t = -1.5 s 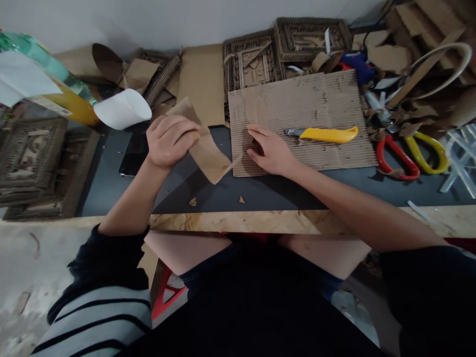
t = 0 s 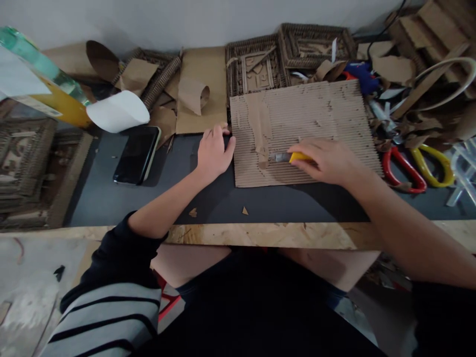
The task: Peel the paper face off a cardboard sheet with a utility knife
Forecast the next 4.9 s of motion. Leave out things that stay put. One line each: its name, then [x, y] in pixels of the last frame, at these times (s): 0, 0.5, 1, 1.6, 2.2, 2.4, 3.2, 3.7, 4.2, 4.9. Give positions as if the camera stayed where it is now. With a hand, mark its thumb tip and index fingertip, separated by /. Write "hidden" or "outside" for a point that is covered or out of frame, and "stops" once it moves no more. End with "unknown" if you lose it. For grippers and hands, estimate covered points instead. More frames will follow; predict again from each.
yellow utility knife: [306, 158] [305, 165] [301, 165] [301, 165] [306, 164] [303, 166] [316, 148] stops
narrow torn brown paper strip: [258, 123] [258, 123] [258, 123] [258, 123] [258, 123] [258, 123] [258, 123] [258, 123] [258, 126] [264, 131]
left hand: [233, 139]/[229, 133] [244, 139]/[231, 118] [245, 140]/[234, 118] stops
right hand: [290, 159]/[284, 152] [286, 175]/[282, 175] [280, 176]/[276, 173] [278, 177]/[276, 174] [284, 176]/[284, 174] [280, 178]/[280, 175] [272, 173]/[267, 164] [264, 176]/[265, 180] [270, 160]/[276, 167] [299, 136]/[296, 147]

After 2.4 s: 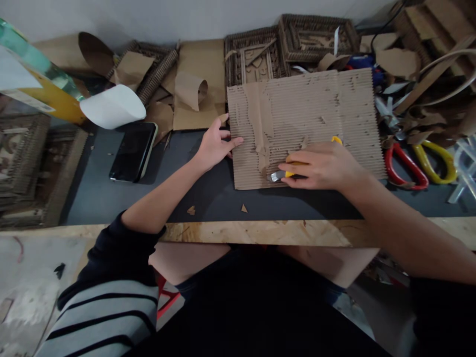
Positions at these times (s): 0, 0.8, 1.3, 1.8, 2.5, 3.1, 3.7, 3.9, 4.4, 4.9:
yellow utility knife: [303, 163] [317, 145] [317, 145] [317, 145] [317, 145] [317, 145] [317, 145] [317, 145] [317, 145] [312, 144]
narrow torn brown paper strip: [257, 116] [257, 116] [257, 116] [258, 121] [264, 127] [262, 121] [251, 87] [180, 15] [336, 259] [365, 259]
left hand: [243, 138]/[232, 115] [246, 137]/[232, 115] [246, 137]/[235, 116] [245, 138]/[235, 116] [245, 136]/[235, 115] [256, 145]/[255, 124] [255, 81]/[241, 96] [205, 10]/[197, 40] [332, 275]/[316, 274] [251, 140]/[252, 134]
right hand: [280, 175]/[280, 173] [272, 170]/[267, 161] [264, 174]/[264, 178] [269, 157]/[276, 165] [300, 132]/[297, 143] [295, 137]/[290, 145] [290, 136]/[283, 148] [288, 138]/[282, 149] [291, 134]/[284, 146] [292, 147]/[297, 139]

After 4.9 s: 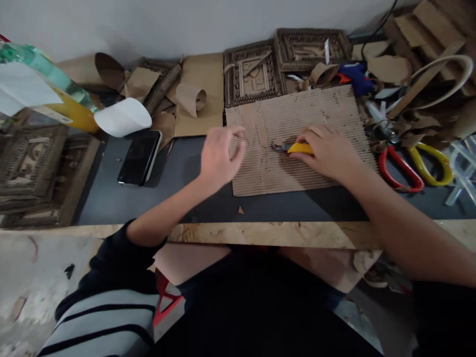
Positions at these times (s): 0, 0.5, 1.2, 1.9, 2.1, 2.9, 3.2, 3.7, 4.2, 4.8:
corrugated cardboard sheet: [297, 141] [296, 142] [299, 143] [297, 143] [297, 143] [297, 143] [297, 143] [296, 153] [294, 147] [294, 148]
yellow utility knife: [306, 149] [302, 165] [305, 147] [307, 148] [307, 148] [307, 148] [304, 143] [300, 139] [289, 131] [289, 137]
left hand: [247, 145]/[248, 140] [251, 165]/[231, 138] [247, 174]/[233, 137] [249, 174]/[234, 140] [249, 174]/[234, 139] [249, 173]/[234, 139] [241, 158]/[228, 134] [235, 146]/[220, 133] [257, 189]/[261, 186] [241, 151]/[231, 133]
right hand: [288, 151]/[292, 144] [279, 179]/[280, 176] [279, 156]/[278, 146] [265, 174]/[265, 178] [265, 164]/[271, 170] [398, 73]/[349, 114] [293, 150]/[291, 143] [290, 144]/[288, 127] [281, 134]/[281, 120] [279, 138]/[272, 129]

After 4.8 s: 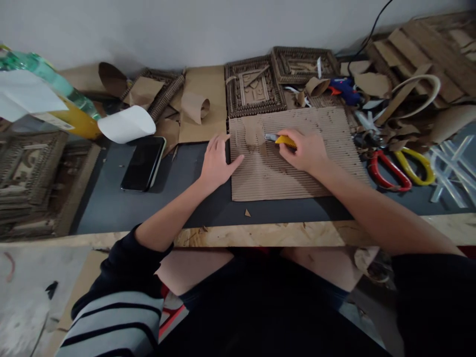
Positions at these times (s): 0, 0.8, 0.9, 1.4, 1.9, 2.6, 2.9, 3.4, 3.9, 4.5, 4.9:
yellow utility knife: [292, 142] [292, 138] [293, 134] [303, 147] [305, 144] [312, 129] [312, 129] [312, 129] [312, 129] [311, 124] [303, 147]
right hand: [280, 144]/[273, 135] [277, 139]/[280, 135] [279, 136]/[281, 132] [291, 138]/[297, 150] [291, 140]/[299, 147] [274, 155]/[270, 147] [270, 151]/[271, 157] [283, 127]/[284, 136] [359, 84]/[311, 91] [301, 127]/[302, 120] [291, 136]/[299, 149]

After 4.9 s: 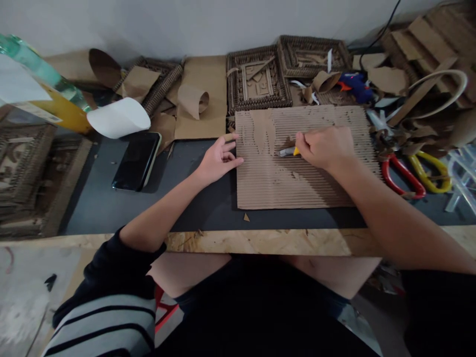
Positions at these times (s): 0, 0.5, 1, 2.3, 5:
yellow utility knife: [308, 148] [306, 145] [319, 134] stops
left hand: [244, 162]/[239, 139] [246, 163]/[239, 139] [246, 162]/[240, 139] [244, 163]/[241, 142] [246, 160]/[229, 172]
right hand: [295, 135]/[302, 149] [291, 132]/[296, 148] [273, 152]/[269, 154] [366, 82]/[339, 99] [314, 163]/[323, 163]

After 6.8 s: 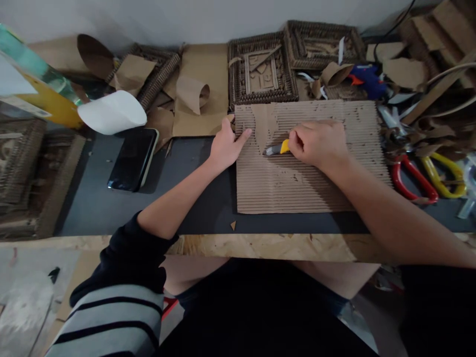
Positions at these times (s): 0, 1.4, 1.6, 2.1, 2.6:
yellow utility knife: [296, 144] [305, 122] stops
right hand: [288, 133]/[289, 142] [267, 148]/[260, 138] [261, 149]/[258, 149] [271, 134]/[265, 138] [271, 143]/[249, 139]

